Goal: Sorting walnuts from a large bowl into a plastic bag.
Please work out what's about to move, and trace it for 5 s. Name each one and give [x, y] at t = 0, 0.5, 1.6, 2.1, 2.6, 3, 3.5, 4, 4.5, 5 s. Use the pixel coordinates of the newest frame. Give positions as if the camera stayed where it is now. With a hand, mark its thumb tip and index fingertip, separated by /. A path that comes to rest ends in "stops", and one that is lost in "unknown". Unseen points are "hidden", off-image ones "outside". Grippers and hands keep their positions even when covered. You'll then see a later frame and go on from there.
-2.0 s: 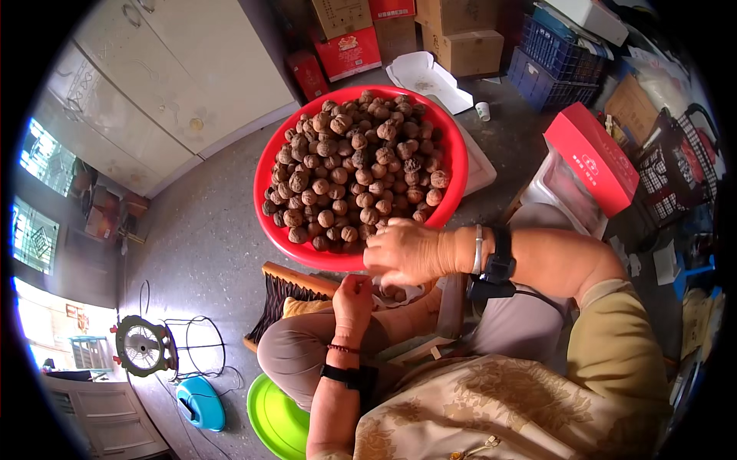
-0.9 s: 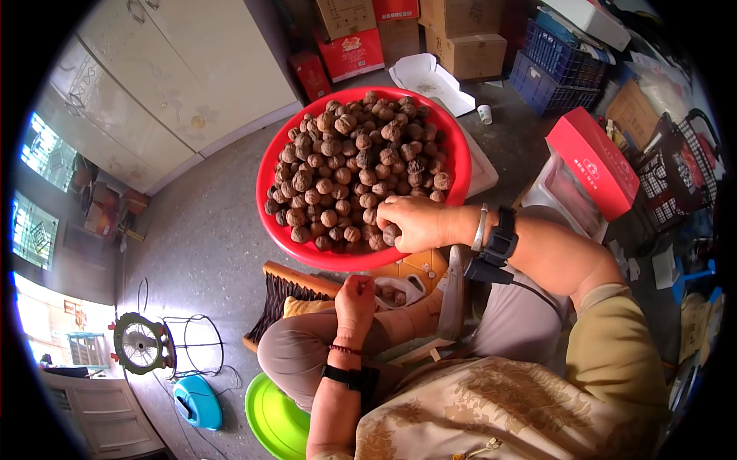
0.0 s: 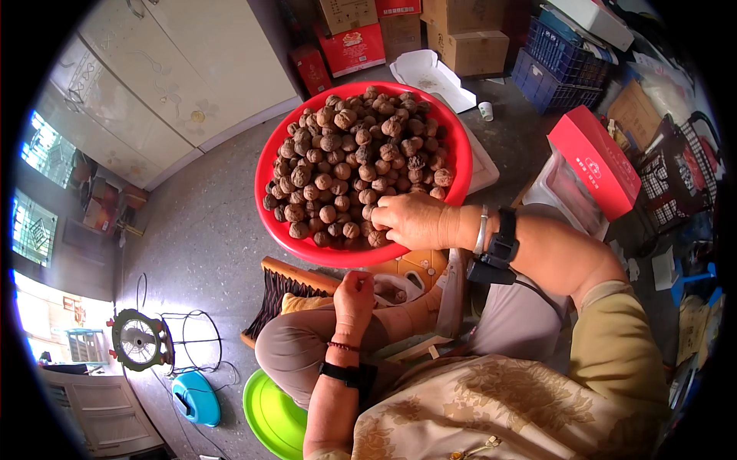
brown walnut: hidden hidden hidden hidden hidden hidden hidden hidden [375, 205] [377, 250]
right hand: [389, 236]/[382, 229] [381, 237]/[376, 240] [385, 268]/[376, 259] [394, 209]/[388, 201] [392, 219]/[390, 211] [388, 239]/[384, 227] [382, 264]/[382, 249] [383, 216]/[377, 212] [389, 219]/[380, 215] [381, 258]/[380, 242]

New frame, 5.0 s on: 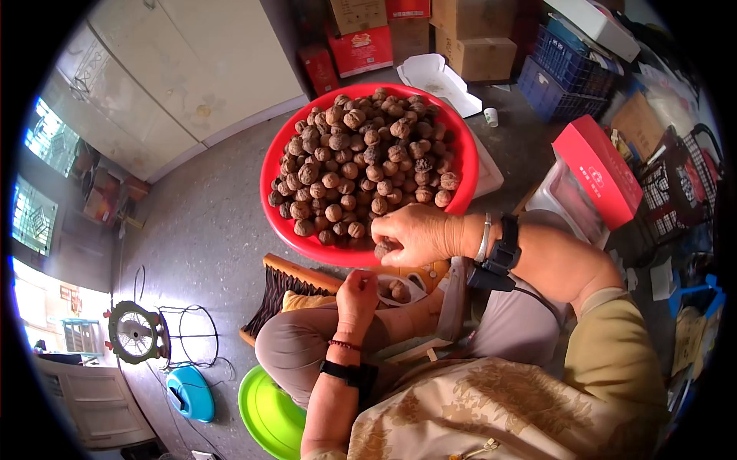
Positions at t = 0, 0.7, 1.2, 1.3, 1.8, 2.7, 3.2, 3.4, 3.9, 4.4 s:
left hand: [372, 276]/[372, 278] [370, 277]/[369, 278] [366, 276]/[360, 276] [369, 278]/[363, 277] [383, 275]/[382, 275] stops
right hand: [387, 258]/[387, 242] [419, 299]/[418, 295] [420, 290]/[419, 286] [420, 293]/[417, 290] [306, 226]/[290, 196] [348, 208]/[341, 200] [361, 208]/[362, 198] [317, 174]/[313, 147] [302, 160]/[306, 146] [319, 173]/[328, 164]

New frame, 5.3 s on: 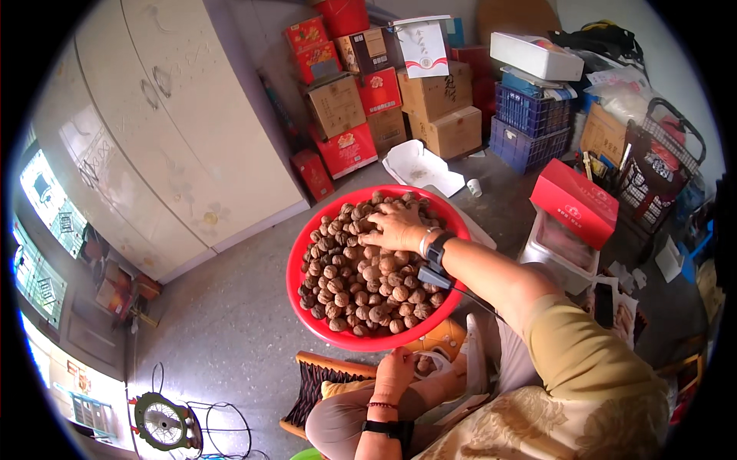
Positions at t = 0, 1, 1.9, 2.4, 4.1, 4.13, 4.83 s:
brown walnut: hidden hidden hidden hidden [422, 278] [423, 279] [424, 340]
right hand: [367, 241]/[372, 221] [384, 268]/[380, 256] [334, 232]/[340, 221] [351, 253]/[353, 246] [424, 289]/[434, 274] [424, 289]/[433, 275] [432, 339]/[425, 329]

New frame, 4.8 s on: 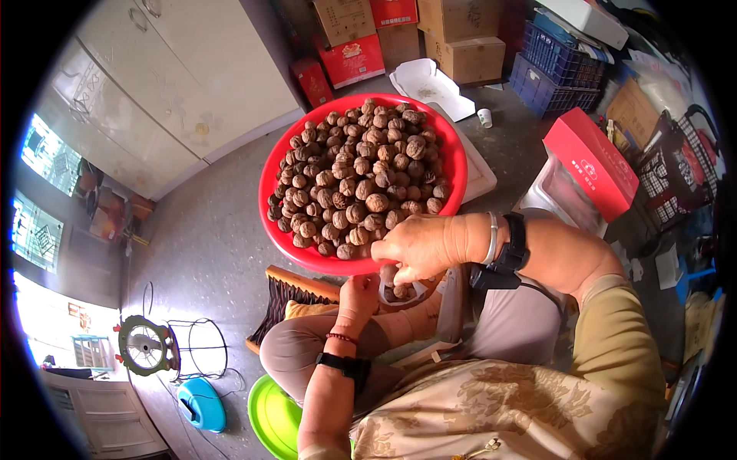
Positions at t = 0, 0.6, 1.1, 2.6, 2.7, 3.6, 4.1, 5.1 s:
brown walnut: hidden hidden hidden hidden hidden [372, 197] [376, 229] hidden
right hand: [398, 274]/[393, 260] [406, 180]/[396, 164] [396, 183]/[387, 168] [385, 232]/[383, 226] [383, 222]/[383, 217] [384, 205]/[373, 188] [385, 235]/[376, 220] [397, 282]/[391, 272]

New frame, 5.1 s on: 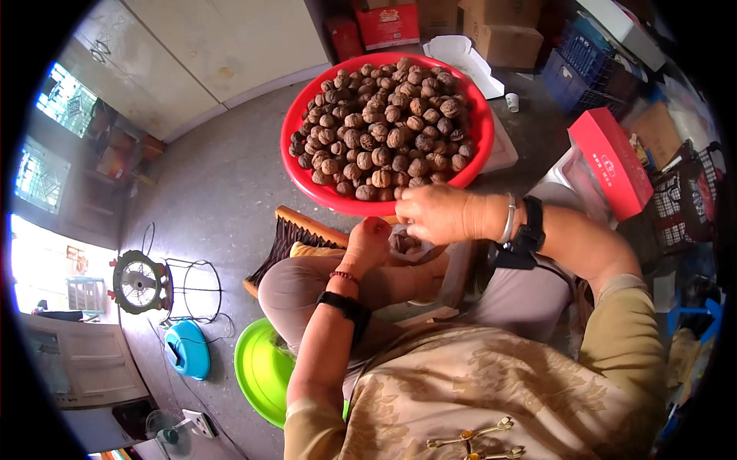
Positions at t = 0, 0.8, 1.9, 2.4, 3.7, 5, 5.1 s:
thin white plastic bag: [407, 243] [393, 231] hidden [410, 247] [399, 246] [418, 253] [418, 253]
left hand: [386, 225]/[385, 228] [367, 215]/[369, 222] [376, 236]/[381, 245] [390, 232]/[388, 236] [381, 228]/[379, 230] [489, 237]/[497, 234] [482, 229]/[493, 236]
right hand: [412, 231]/[408, 220] [369, 295]/[365, 293] [365, 212]/[371, 239] [425, 119]/[426, 123] [402, 231]/[407, 212] [433, 100]/[437, 104] [434, 105]/[438, 106]

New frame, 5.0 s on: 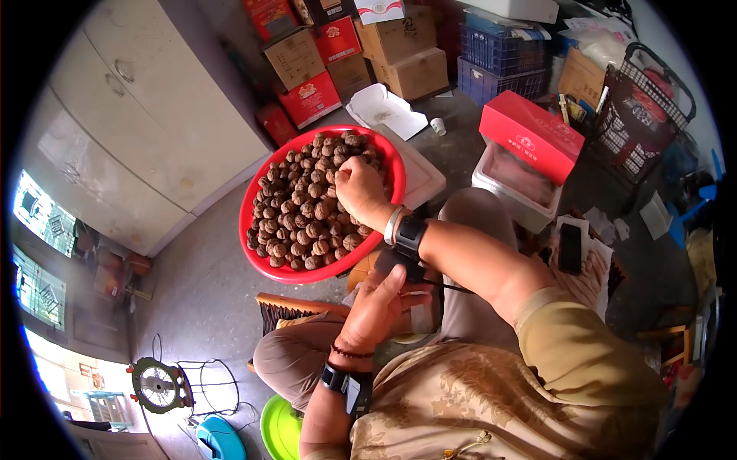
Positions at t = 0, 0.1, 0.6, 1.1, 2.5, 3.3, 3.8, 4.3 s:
brown walnut: hidden hidden hidden hidden hidden [323, 213] [334, 242] [347, 276]
left hand: [400, 263]/[416, 258] [397, 259]/[416, 261] [405, 269]/[420, 270] [360, 300]/[341, 294] [348, 290]/[347, 291] stops
right hand: [338, 169]/[344, 170] [338, 173]/[343, 172] [337, 217]/[338, 213] [351, 213]/[355, 214] [352, 284]/[351, 271] [329, 215]/[325, 208] [328, 221]/[326, 213] [346, 278]/[349, 267]

